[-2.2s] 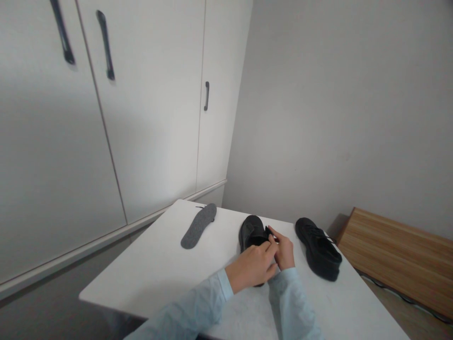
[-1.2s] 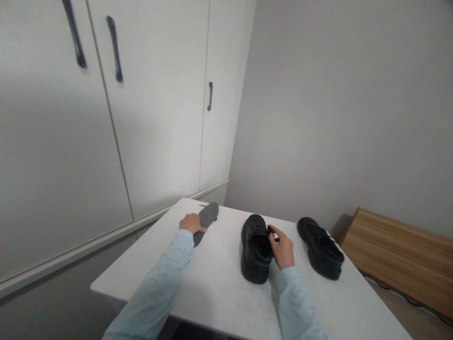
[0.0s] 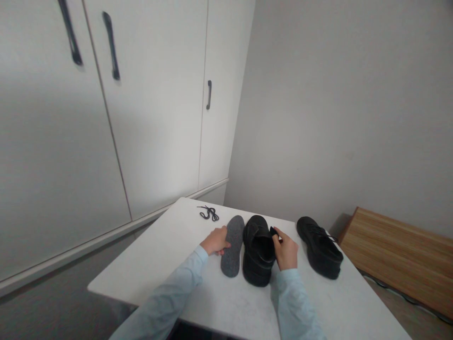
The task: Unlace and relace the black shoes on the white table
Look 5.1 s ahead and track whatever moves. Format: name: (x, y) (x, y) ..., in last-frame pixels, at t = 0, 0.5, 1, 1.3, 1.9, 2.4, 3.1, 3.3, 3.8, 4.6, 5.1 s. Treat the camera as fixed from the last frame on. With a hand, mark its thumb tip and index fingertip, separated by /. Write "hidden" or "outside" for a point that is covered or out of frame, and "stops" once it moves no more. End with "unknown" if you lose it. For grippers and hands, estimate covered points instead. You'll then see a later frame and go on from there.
black shoe: (258, 250) (258, 251) (257, 250) (257, 251) (257, 250) (258, 250) (257, 250) (257, 250) (255, 250) (256, 227) (251, 228)
gray insole: (233, 246) (233, 247) (233, 247) (233, 247) (233, 247) (234, 248) (234, 247) (234, 248) (218, 259) (244, 283) (246, 268)
black shoelace: (209, 213) (208, 211) (215, 215) (220, 220) (220, 237) (214, 229) stops
left hand: (229, 245)/(228, 237) (225, 224)/(223, 214) (224, 226)/(221, 228) (225, 229)/(221, 232) (227, 227)/(223, 232) (238, 218)/(239, 212) (234, 222)/(237, 213) (233, 218)/(238, 210) (234, 220)/(236, 224) (246, 237)/(257, 234) (246, 241)/(255, 250)
right hand: (276, 234)/(273, 228) (276, 235)/(274, 228) (276, 234)/(273, 228) (276, 235)/(273, 228) (276, 235)/(273, 228) (275, 235)/(272, 228) (274, 234)/(271, 228) (274, 234)/(272, 227) (266, 235)/(264, 229) (259, 240)/(256, 234) (259, 239)/(256, 234)

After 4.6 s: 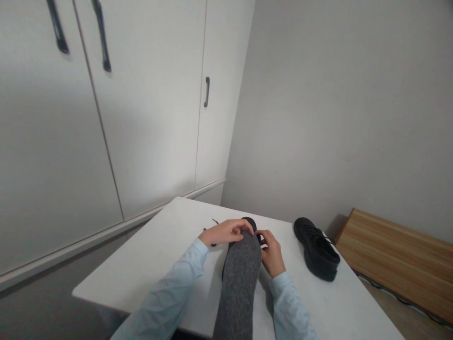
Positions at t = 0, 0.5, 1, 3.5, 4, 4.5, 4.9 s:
black shoe: (252, 229) (247, 229) (246, 236) (243, 257) (242, 257) (241, 258) (243, 252)
gray insole: (239, 286) (241, 270) (243, 270) hidden hidden hidden hidden
left hand: (242, 239)/(253, 235) (242, 243)/(250, 252) (246, 249)/(242, 258) unknown

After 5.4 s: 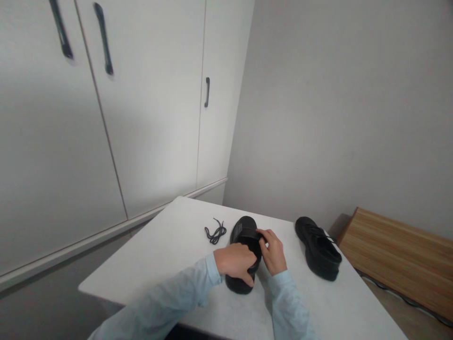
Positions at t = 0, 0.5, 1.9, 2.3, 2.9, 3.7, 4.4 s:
left hand: (253, 288)/(249, 268) (238, 211)/(238, 213) (233, 222)/(235, 224) (235, 225)/(236, 226) (237, 225)/(237, 225) (242, 222)/(244, 226) (244, 222)/(244, 224)
right hand: (263, 239)/(254, 231) (262, 243)/(249, 231) (251, 232)/(246, 226) (245, 228)/(243, 227) (245, 227)/(244, 230) (246, 225)/(245, 227) (255, 222)/(253, 221)

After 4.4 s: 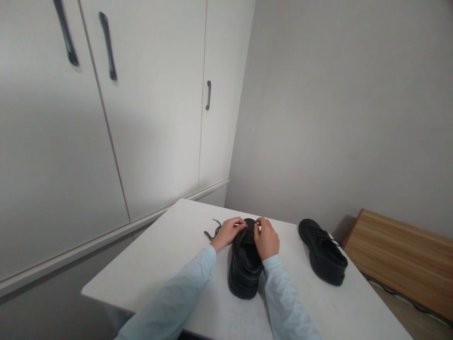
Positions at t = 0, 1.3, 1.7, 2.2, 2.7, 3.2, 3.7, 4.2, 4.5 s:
black shoelace: (216, 231) (218, 233) (218, 232) (219, 233) (219, 231) (222, 232) (224, 230) (265, 225) (262, 226)
left hand: (246, 225)/(247, 227) (261, 235)/(262, 235) (261, 234)/(262, 234) (262, 234)/(262, 235) (262, 229)/(262, 227) (219, 219)/(215, 219) (227, 210)/(226, 206) (258, 219)/(258, 218) (263, 224)/(263, 223)
right hand: (257, 225)/(256, 224) (269, 237)/(265, 231) (268, 236)/(264, 232) (266, 231)/(265, 235) (262, 233)/(265, 238) (267, 234)/(270, 237) (284, 225)/(284, 227) (271, 218)/(270, 221) (267, 219)/(265, 222)

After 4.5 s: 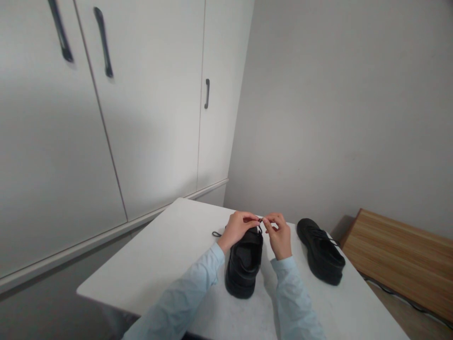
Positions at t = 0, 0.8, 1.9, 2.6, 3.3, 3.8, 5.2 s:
black shoelace: (259, 225) (254, 218) (255, 201) (260, 188) (267, 180) (253, 181) (228, 239)
left hand: (261, 223)/(261, 222) (259, 220)/(256, 220) (263, 185)/(260, 186) (275, 153)/(272, 154) (284, 133)/(285, 131) (259, 139)/(259, 140) (237, 224)/(240, 225)
right hand: (264, 218)/(263, 221) (245, 235)/(248, 220) (244, 236)/(257, 220) (244, 235)/(258, 219) (243, 236)/(258, 220) (243, 236)/(258, 220) (246, 239)/(245, 232)

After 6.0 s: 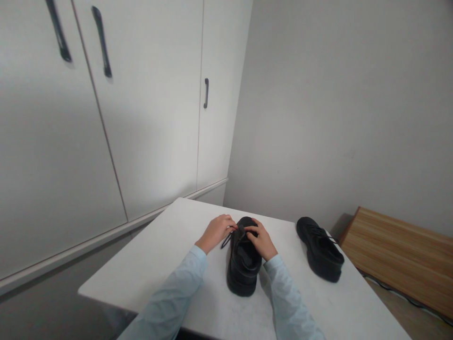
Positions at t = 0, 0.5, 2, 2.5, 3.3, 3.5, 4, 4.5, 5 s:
black shoelace: (228, 239) (227, 239) (245, 229) (263, 222) (270, 227) (270, 230) (265, 238) (264, 242) (263, 241)
left hand: (235, 229)/(239, 230) (237, 229)/(242, 229) (237, 223)/(237, 225) (243, 226)/(244, 221) (247, 235)/(259, 229) (246, 236)/(260, 234) (249, 237)/(257, 236) (248, 237)/(256, 237) (250, 237)/(257, 232)
right hand: (248, 234)/(242, 229) (244, 234)/(241, 231) (265, 219)/(266, 223) (290, 214)/(291, 218) (320, 219)/(320, 223) (311, 217)/(313, 218) (269, 225)/(267, 229) (260, 233)/(263, 237) (258, 231)/(261, 234)

